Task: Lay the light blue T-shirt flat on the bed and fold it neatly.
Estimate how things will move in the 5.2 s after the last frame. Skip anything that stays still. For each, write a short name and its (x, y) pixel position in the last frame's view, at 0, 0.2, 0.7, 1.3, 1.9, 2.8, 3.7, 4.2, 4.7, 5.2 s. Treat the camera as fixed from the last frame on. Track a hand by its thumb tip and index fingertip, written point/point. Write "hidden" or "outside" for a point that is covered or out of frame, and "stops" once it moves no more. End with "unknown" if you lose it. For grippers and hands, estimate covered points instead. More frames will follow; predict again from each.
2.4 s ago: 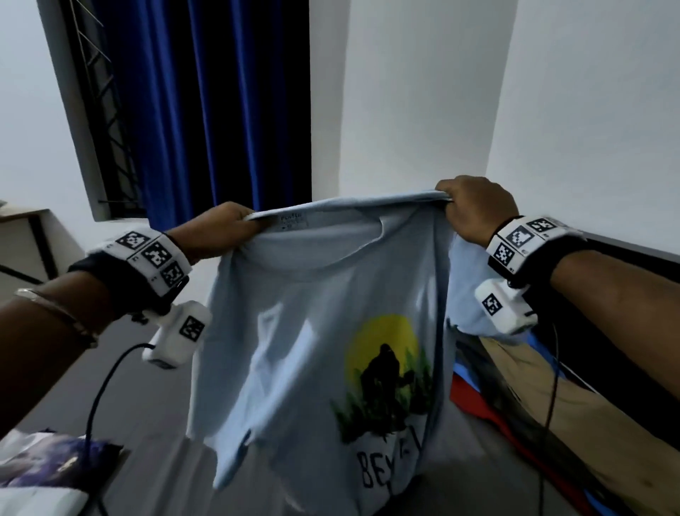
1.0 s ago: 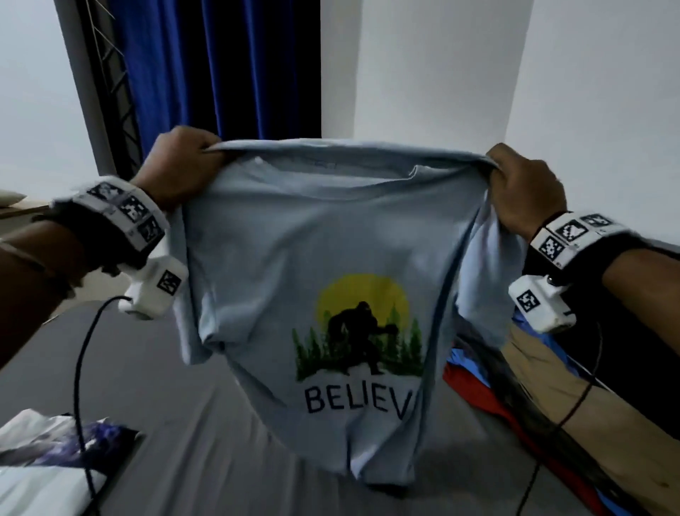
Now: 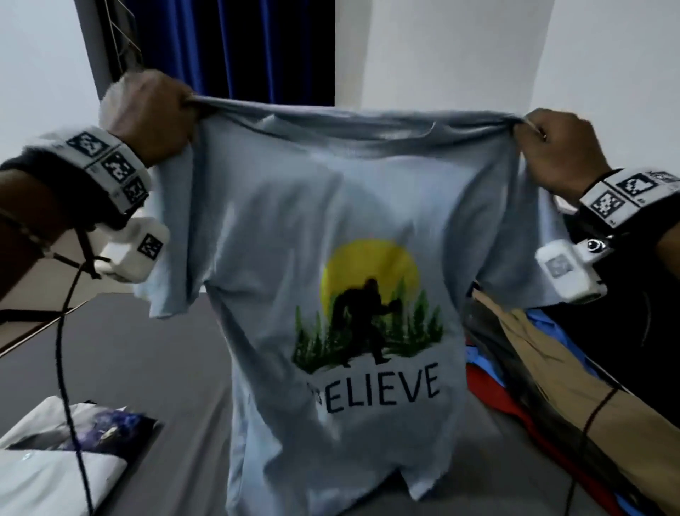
light blue T-shirt: (351, 309) (357, 318) (370, 415) (357, 416) (367, 222) (347, 425) (341, 425) (330, 425) stops
left hand: (204, 101)/(194, 109) (217, 127)/(190, 157) (249, 292)/(218, 311) (275, 311)/(261, 329) (261, 137)/(267, 140) (273, 502)/outside (225, 481)/(243, 480) (167, 475)/(189, 481) (148, 455)/(161, 492) (149, 488)/(144, 487)
right hand: (520, 123)/(525, 148) (503, 139)/(525, 164) (471, 300)/(475, 312) (429, 318)/(441, 329) (502, 152)/(491, 145) outside outside outside outside outside

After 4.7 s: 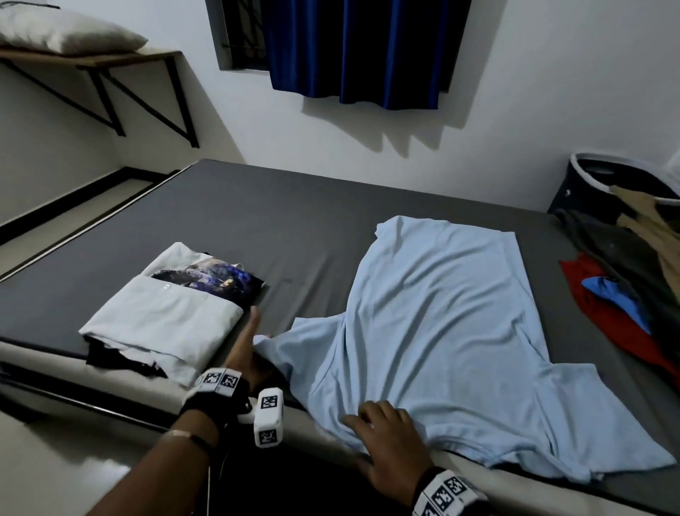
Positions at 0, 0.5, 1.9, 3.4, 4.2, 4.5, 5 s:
light blue T-shirt: (444, 332) (444, 329) (432, 324) (460, 343) (465, 347) (462, 355) (458, 356)
left hand: (266, 310)/(278, 343) (264, 336)/(260, 334) (463, 392)/(463, 387) (446, 451)/(441, 448) (380, 465)/(389, 444) (372, 488)/(387, 476) (408, 425)/(405, 421)
right hand: (356, 474)/(349, 436) (362, 486)/(350, 459) (586, 426)/(601, 409) (481, 468)/(477, 467) (535, 500)/(527, 486) outside/(501, 509) (487, 455)/(473, 440)

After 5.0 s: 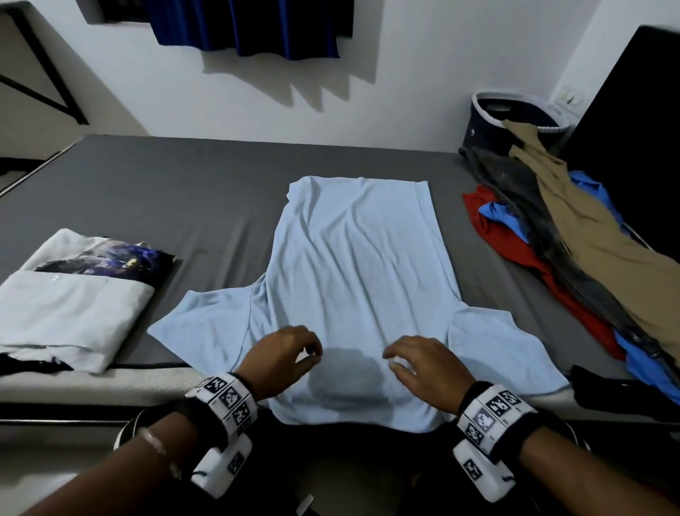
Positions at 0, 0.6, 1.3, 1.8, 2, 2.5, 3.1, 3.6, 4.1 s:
left hand: (320, 356)/(320, 354) (303, 323)/(289, 290) (356, 254)/(347, 231) (295, 203)/(295, 198) (297, 187)/(288, 178) (283, 171)/(284, 174) (281, 180)/(279, 172) (282, 174)/(285, 172) (331, 188)/(327, 174)
right hand: (390, 364)/(380, 356) (402, 313)/(410, 291) (379, 256)/(380, 235) (426, 205)/(428, 198) (419, 199)/(426, 188) (420, 181)/(423, 188) (425, 179)/(431, 180) (415, 181)/(419, 175) (370, 201)/(372, 181)

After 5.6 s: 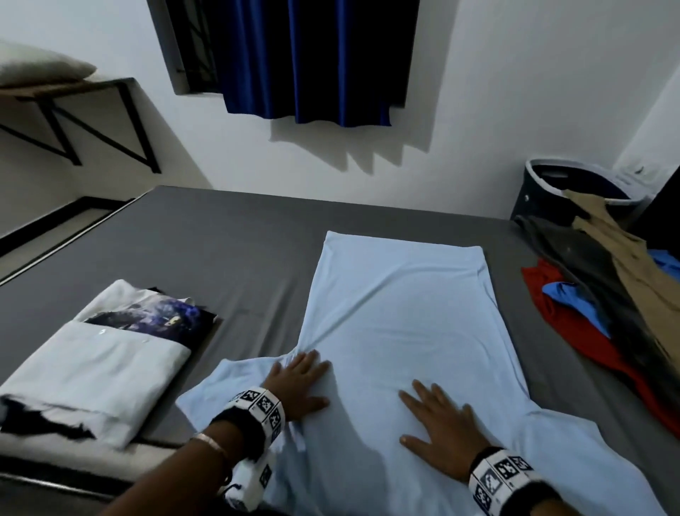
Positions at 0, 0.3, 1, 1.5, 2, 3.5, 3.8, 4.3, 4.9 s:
light blue T-shirt: (406, 356) (414, 352) (416, 358) (418, 359) (419, 360) (417, 359) (425, 363) (420, 364) hidden
left hand: (333, 402)/(324, 361) (256, 384)/(243, 357) (220, 383)/(211, 393) (224, 388)/(220, 391) (247, 370)/(228, 399) (307, 329)/(304, 336) (388, 367)/(395, 362) (316, 322)/(319, 324) unknown
right hand: (402, 436)/(402, 391) (366, 468)/(375, 421) outside/(281, 501) (292, 497)/(283, 493) outside/(258, 485) (307, 447)/(320, 454) (375, 466)/(375, 466) (384, 436)/(402, 435) unknown

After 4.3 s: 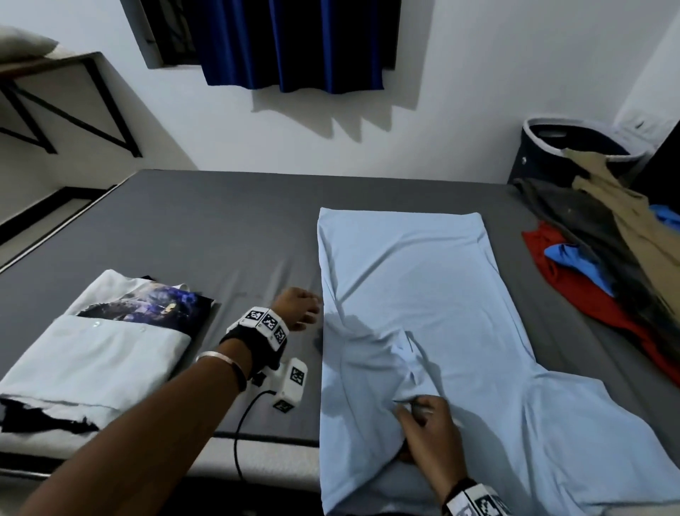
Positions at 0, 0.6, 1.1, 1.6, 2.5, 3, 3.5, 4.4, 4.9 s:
light blue T-shirt: (423, 335) hidden hidden hidden hidden hidden hidden (450, 335) (449, 342)

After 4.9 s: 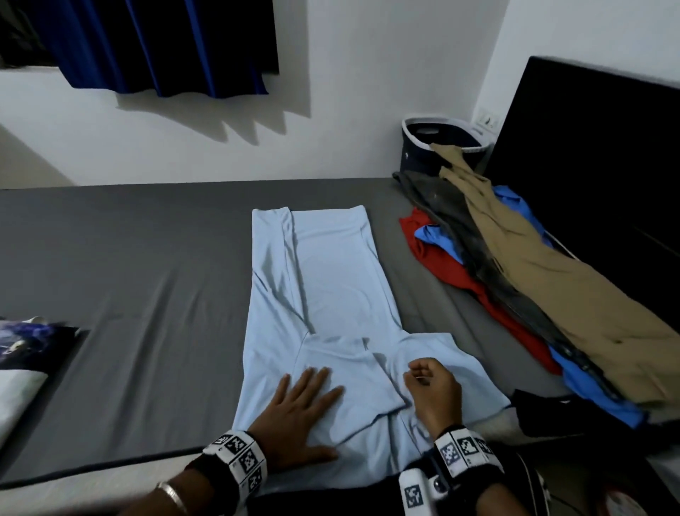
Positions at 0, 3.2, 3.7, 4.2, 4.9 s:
light blue T-shirt: (324, 325) hidden hidden hidden (292, 329)

